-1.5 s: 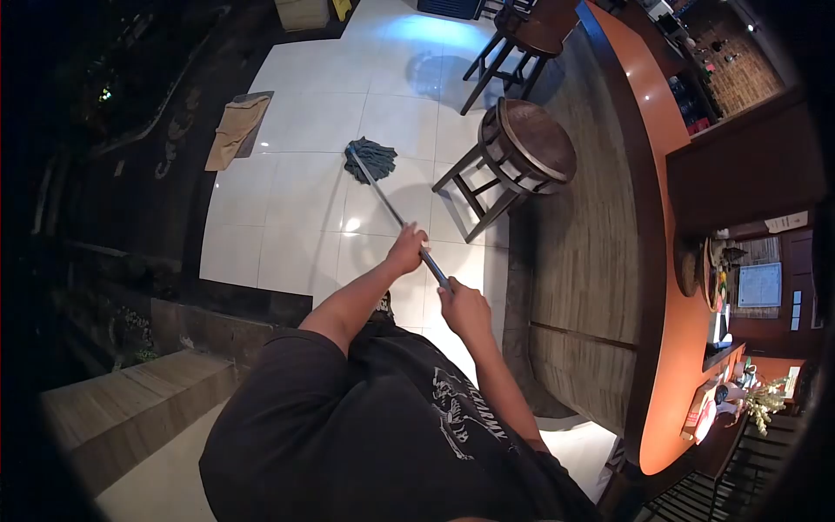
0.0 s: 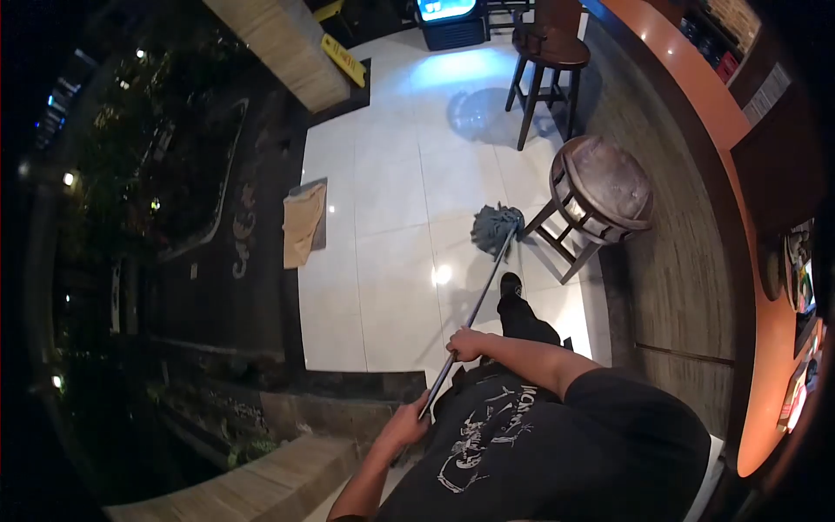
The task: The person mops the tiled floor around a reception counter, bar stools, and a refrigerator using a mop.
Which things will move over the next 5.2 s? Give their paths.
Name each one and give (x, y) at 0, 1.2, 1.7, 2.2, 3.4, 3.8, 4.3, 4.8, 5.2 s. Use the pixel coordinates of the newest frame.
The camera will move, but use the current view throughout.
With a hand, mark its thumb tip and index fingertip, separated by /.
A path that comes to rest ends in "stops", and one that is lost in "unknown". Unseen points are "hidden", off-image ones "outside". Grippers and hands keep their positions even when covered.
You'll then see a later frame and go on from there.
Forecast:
string mop with long metal handle: (484, 292) (453, 173) (455, 149) (413, 150) (425, 131) (439, 124) (493, 114) (419, 113) (347, 114)
left hand: (425, 418)/(426, 389) (334, 247)/(332, 257) (395, 187)/(388, 193) (303, 189)/(305, 184) (316, 163)/(316, 157) (333, 154)/(331, 151) (427, 141)/(424, 136) (325, 136)/(327, 131) (248, 136)/(250, 132)
right hand: (456, 360)/(457, 353) (399, 241)/(400, 238) (427, 193)/(429, 185) (344, 197)/(355, 194) (351, 173)/(364, 174) (367, 167)/(377, 168) (456, 151)/(460, 147) (381, 152)/(393, 153) (304, 157)/(311, 157)

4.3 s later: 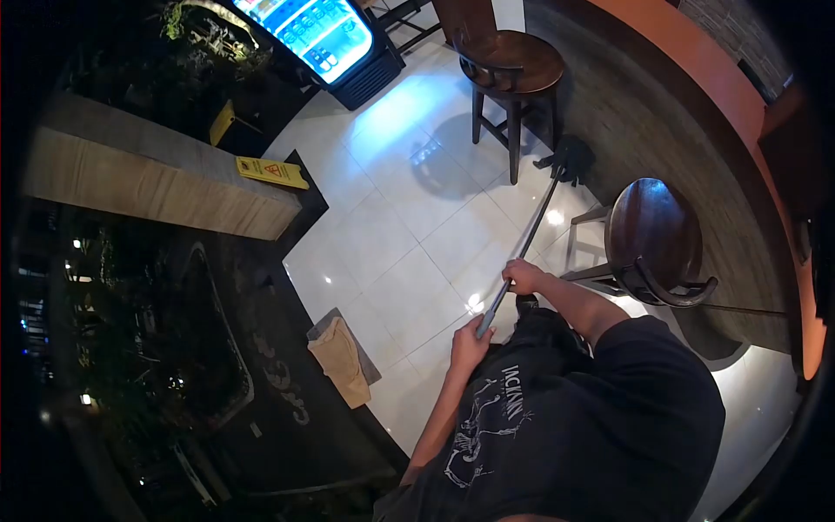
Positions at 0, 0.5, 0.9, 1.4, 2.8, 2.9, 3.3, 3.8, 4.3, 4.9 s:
string mop with long metal handle: (534, 231) (448, 275) (362, 318) (367, 242) (351, 169) (333, 178) (312, 186) (360, 149) (333, 172) (381, 143)
left hand: (493, 329)/(481, 316) (368, 375)/(361, 361) (280, 416)/(275, 406) (280, 327)/(275, 319) (286, 226)/(291, 218) (263, 233)/(268, 228) (240, 239)/(245, 238) (301, 198)/(303, 199) (252, 226)/(257, 223) (308, 199)/(311, 196)
right hand: (508, 290)/(509, 282) (421, 326)/(433, 317) (341, 373)/(348, 369) (343, 291)/(347, 289) (330, 216)/(344, 211) (309, 229)/(321, 222) (283, 238)/(292, 232) (339, 195)/(345, 187) (285, 225)/(300, 220) (347, 197)/(358, 191)

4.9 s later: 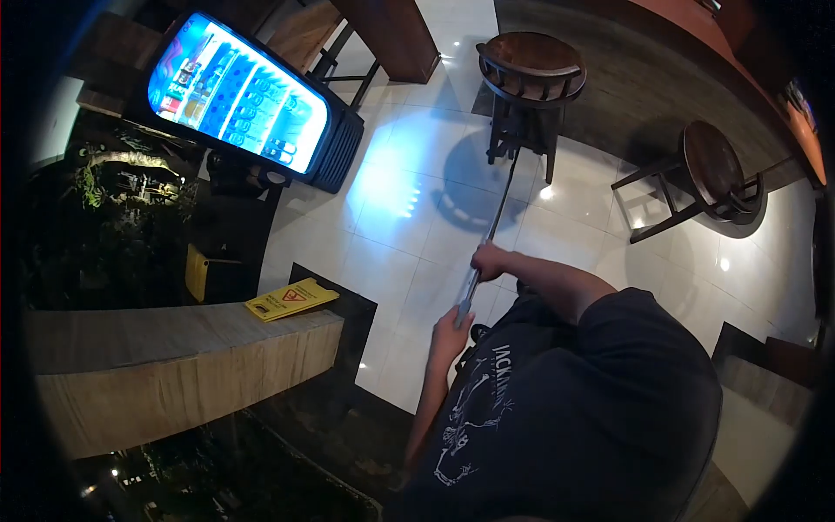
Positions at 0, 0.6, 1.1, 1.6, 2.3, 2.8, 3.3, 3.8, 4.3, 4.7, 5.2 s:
string mop with long metal handle: (501, 204) (483, 232) (481, 234) (472, 258) (475, 268) (509, 219) (478, 273) (506, 222) (479, 260) (499, 227) (481, 255)
left hand: (471, 314)/(465, 309) (448, 343)/(437, 344) (434, 356)/(424, 342) (417, 375)/(405, 369) (409, 388)/(398, 372) (476, 314)/(464, 310) (398, 400)/(394, 391) (465, 332)/(459, 326) (407, 380)/(401, 369) (456, 334)/(450, 326) (411, 382)/(406, 370)
right hand: (476, 284)/(481, 271) (458, 309)/(464, 298) (449, 319)/(459, 301) (435, 339)/(442, 325) (428, 350)/(437, 332) (478, 275)/(484, 267) (426, 362)/(433, 349) (475, 295)/(479, 288) (433, 346)/(441, 331) (467, 295)/(473, 286) (449, 338)/(449, 325)

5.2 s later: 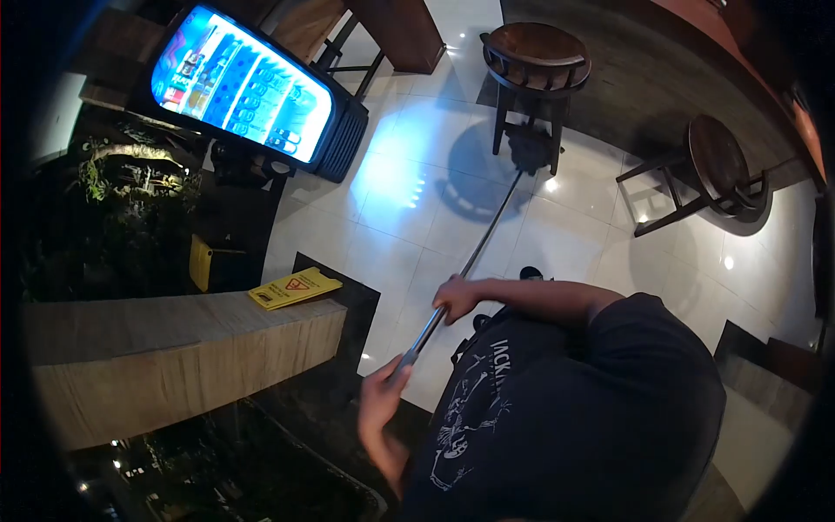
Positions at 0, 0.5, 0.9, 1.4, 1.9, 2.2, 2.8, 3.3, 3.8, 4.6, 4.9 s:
string mop with long metal handle: (483, 241) (426, 258) (422, 250) (414, 209) (398, 143) (389, 118) (374, 95) (388, 123) (372, 151) (373, 65) (372, 80)
left hand: (409, 368)/(405, 356) (396, 393)/(387, 383) (408, 351)/(399, 339) (396, 304)/(386, 286) (361, 226)/(357, 218) (349, 176)/(352, 186) (356, 144)/(364, 148) (391, 196)/(397, 193) (386, 238)/(390, 236) (394, 101)/(391, 100) (383, 137)/(387, 137)
right hand: (449, 325)/(450, 312) (415, 339)/(420, 332) (416, 303)/(424, 293) (408, 265)/(408, 252) (380, 203)/(382, 194) (380, 170)/(377, 160) (360, 130)/(370, 131) (368, 201)/(389, 183) (349, 245)/(372, 241) (360, 95)/(369, 99) (350, 127)/(360, 130)

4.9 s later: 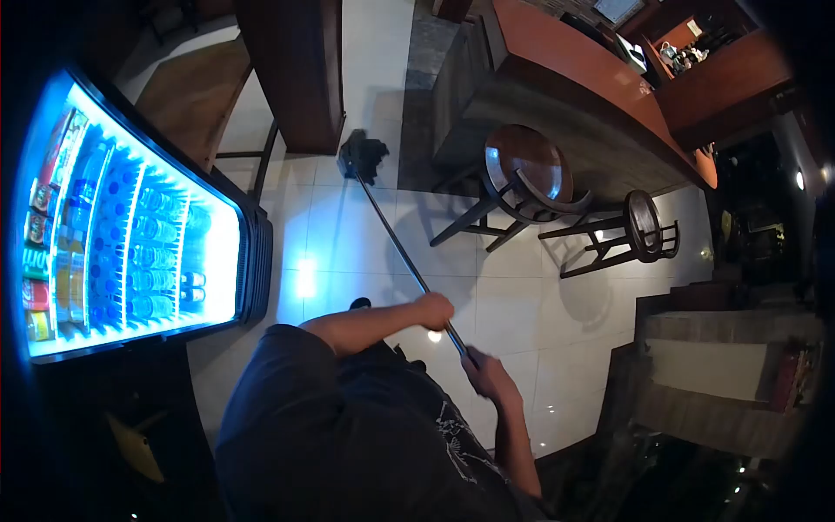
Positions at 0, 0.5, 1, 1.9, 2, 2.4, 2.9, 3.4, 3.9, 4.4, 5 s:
string mop with long metal handle: (398, 244) (382, 231) (376, 219) (349, 233) (349, 238) (410, 287) (350, 229) (407, 286) (338, 228) (376, 274) (299, 212)
left hand: (437, 325)/(436, 320) (418, 305)/(419, 303) (413, 296)/(410, 294) (396, 294)/(396, 291) (394, 303)/(395, 300) (484, 355)/(482, 351) (397, 269)/(393, 259) (478, 342)/(477, 339) (395, 269)/(390, 264) (449, 330)/(448, 325) (360, 255)/(353, 251)
right hand: (464, 358)/(467, 353) (435, 335)/(441, 334) (426, 334)/(431, 313) (415, 332)/(420, 312) (416, 341)/(418, 321) (529, 390)/(526, 372) (420, 297)/(420, 287) (514, 371)/(510, 352) (408, 299)/(404, 279) (483, 363)/(476, 335) (367, 281)/(363, 258)

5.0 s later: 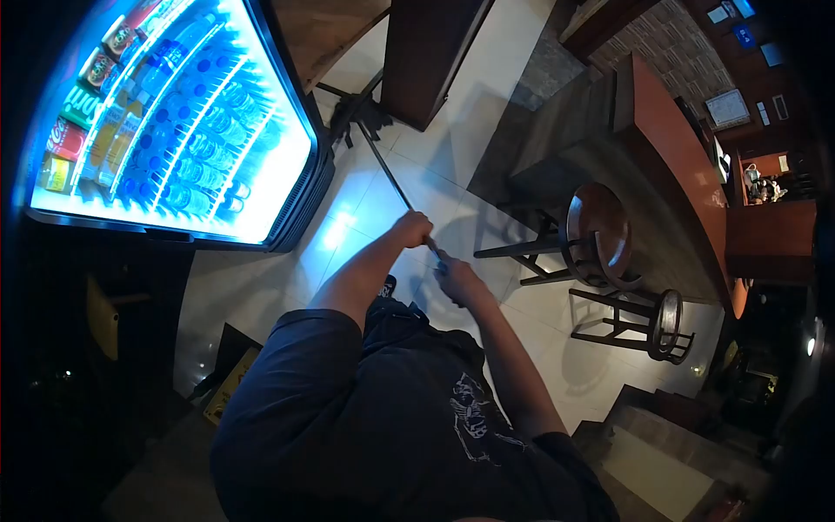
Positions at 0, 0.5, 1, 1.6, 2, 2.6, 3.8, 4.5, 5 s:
string mop with long metal handle: (391, 179) (477, 247) (471, 216) (487, 202) (456, 151) (525, 198) (491, 159) (525, 186) (478, 154)
left hand: (427, 245)/(422, 237) (530, 335)/(527, 321) (501, 281)/(502, 267) (554, 274)/(551, 271) (497, 201)/(493, 199) (577, 259)/(575, 256) (524, 211)/(524, 208) (571, 252)/(575, 249) (513, 209)/(513, 207)
right hand: (437, 277)/(440, 253) (565, 354)/(563, 341) (543, 295)/(540, 286) (588, 280)/(583, 276) (534, 204)/(532, 205) (617, 260)/(611, 257) (565, 220)/(562, 216) (626, 256)/(618, 250) (555, 220)/(549, 213)

